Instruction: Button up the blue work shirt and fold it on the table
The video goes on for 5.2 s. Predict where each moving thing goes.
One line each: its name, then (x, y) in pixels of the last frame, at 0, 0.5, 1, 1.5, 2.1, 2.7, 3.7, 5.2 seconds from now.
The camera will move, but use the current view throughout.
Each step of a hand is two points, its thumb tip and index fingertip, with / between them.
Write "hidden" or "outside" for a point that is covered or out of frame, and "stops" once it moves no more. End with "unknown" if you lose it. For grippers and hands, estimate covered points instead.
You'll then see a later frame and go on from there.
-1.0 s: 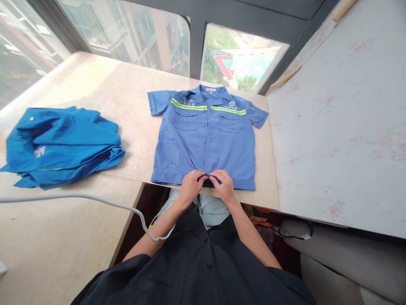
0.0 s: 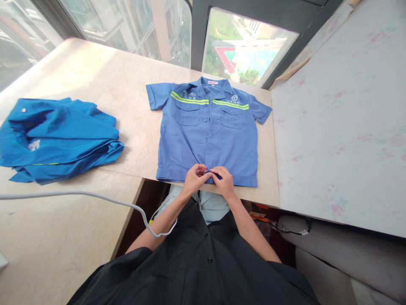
left hand: (211, 174)/(206, 170) (207, 173)/(201, 174) (206, 171)/(198, 172) (206, 170)/(204, 163) (209, 173)/(209, 166) (207, 172)/(208, 166) (209, 172)/(203, 178) (205, 177)/(203, 162)
right hand: (211, 173)/(209, 171) (211, 174)/(209, 170) (210, 175)/(208, 171) (210, 173)/(207, 169) (212, 172)/(208, 170) (210, 168)/(209, 170) (209, 167)/(209, 171) (221, 174)/(222, 161)

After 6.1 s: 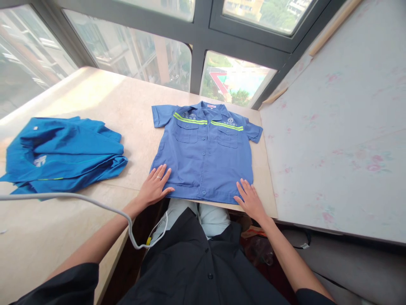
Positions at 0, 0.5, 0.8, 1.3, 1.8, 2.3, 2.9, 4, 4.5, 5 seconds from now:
left hand: (174, 189)/(170, 170) (160, 164)/(153, 160) (157, 166)/(153, 163) (157, 182)/(147, 183) (146, 192)/(143, 190) (197, 172)/(195, 170) (205, 180)/(205, 172) (202, 175)/(203, 173) (202, 173)/(203, 175) (205, 171)/(205, 172)
right hand: (235, 197)/(236, 183) (227, 174)/(227, 166) (220, 171)/(221, 163) (223, 174)/(222, 166) (223, 174)/(222, 167) (223, 175)/(221, 166) (212, 170)/(201, 162) (205, 174)/(206, 177) (208, 173)/(207, 174) (210, 174)/(208, 175)

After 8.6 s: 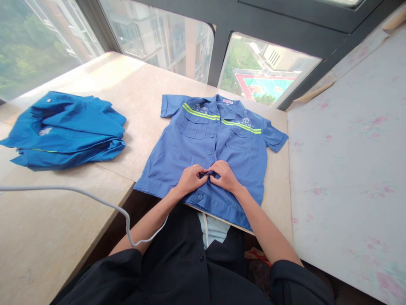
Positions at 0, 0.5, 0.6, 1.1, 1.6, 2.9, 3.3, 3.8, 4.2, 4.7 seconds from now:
left hand: (206, 176)/(207, 174) (206, 176)/(210, 173) (205, 177)/(209, 173) (205, 176)/(210, 173) (207, 176)/(208, 173) (208, 170)/(207, 173) (208, 169)/(206, 173) (211, 171)/(208, 173) (206, 166)/(204, 171) (210, 172)/(204, 178)

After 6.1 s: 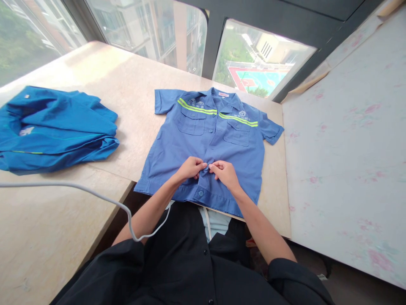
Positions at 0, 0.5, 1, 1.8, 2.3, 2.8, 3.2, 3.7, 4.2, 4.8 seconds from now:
left hand: (207, 165)/(202, 171) (207, 163)/(201, 170) (208, 163)/(202, 170) (210, 163)/(202, 167) (207, 159)/(203, 166) (205, 159)/(209, 153) (205, 162)/(208, 164) (207, 163)/(212, 164) stops

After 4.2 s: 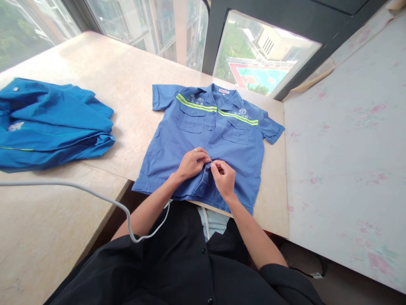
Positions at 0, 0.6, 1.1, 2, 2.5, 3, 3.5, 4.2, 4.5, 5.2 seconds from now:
blue work shirt with neon chest stripes: (212, 141) (212, 142) (211, 142) (212, 142) (211, 144) (210, 144) (206, 147) stops
left hand: (207, 159)/(210, 162) (207, 161)/(211, 164) (208, 168)/(205, 159) (204, 168)/(200, 160) (190, 176)/(188, 157) (175, 172)/(171, 153) (165, 172)/(156, 152) (164, 159)/(157, 152) (197, 145)/(202, 142) (201, 145)/(202, 145)
right hand: (213, 164)/(210, 166) (211, 163)/(210, 167) (212, 163)/(210, 166) (216, 160)/(214, 162) (229, 176)/(232, 162) (231, 177)/(233, 163) (224, 156)/(222, 146) (221, 153)/(219, 143) (225, 148)/(221, 132) (211, 147)/(204, 146)

